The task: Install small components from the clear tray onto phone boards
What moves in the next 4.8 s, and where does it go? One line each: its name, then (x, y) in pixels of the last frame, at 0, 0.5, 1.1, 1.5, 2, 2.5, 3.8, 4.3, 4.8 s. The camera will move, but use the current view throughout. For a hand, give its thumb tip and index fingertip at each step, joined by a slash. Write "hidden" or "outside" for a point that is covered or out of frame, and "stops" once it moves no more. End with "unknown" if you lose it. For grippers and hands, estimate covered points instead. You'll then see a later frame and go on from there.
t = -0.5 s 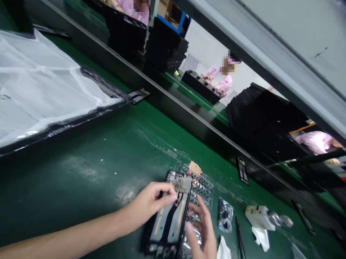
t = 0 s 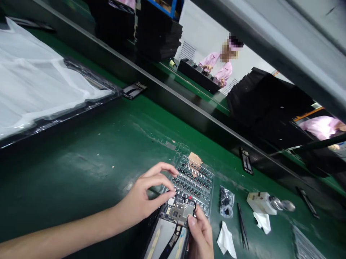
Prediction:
black phone assembly with exposed board: (170, 232) (166, 237) (167, 235) (169, 240) (164, 238) (169, 216) (164, 229) (166, 226) (181, 184)
left hand: (173, 190)/(175, 197) (172, 207)/(180, 215) (177, 208)/(180, 197) (175, 228)/(181, 219) (175, 215)/(175, 220) (169, 240)/(193, 205) unknown
right hand: (190, 214)/(182, 204) (185, 217)/(180, 207) (189, 212)/(183, 199) (184, 214)/(185, 222) (179, 217)/(180, 226) (200, 207)/(196, 212) (200, 213)/(196, 231) (205, 211)/(200, 206) (190, 202)/(187, 192)

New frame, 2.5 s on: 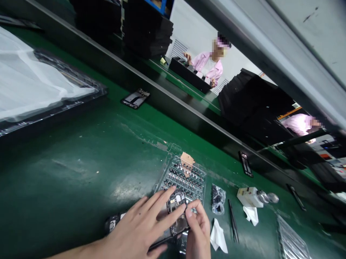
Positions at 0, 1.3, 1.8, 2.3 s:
black phone assembly with exposed board: (158, 222) (143, 241) (144, 237) (169, 186)
right hand: (192, 208)/(189, 213) (193, 214)/(189, 231) (197, 211)/(192, 206) (182, 203)/(180, 193)

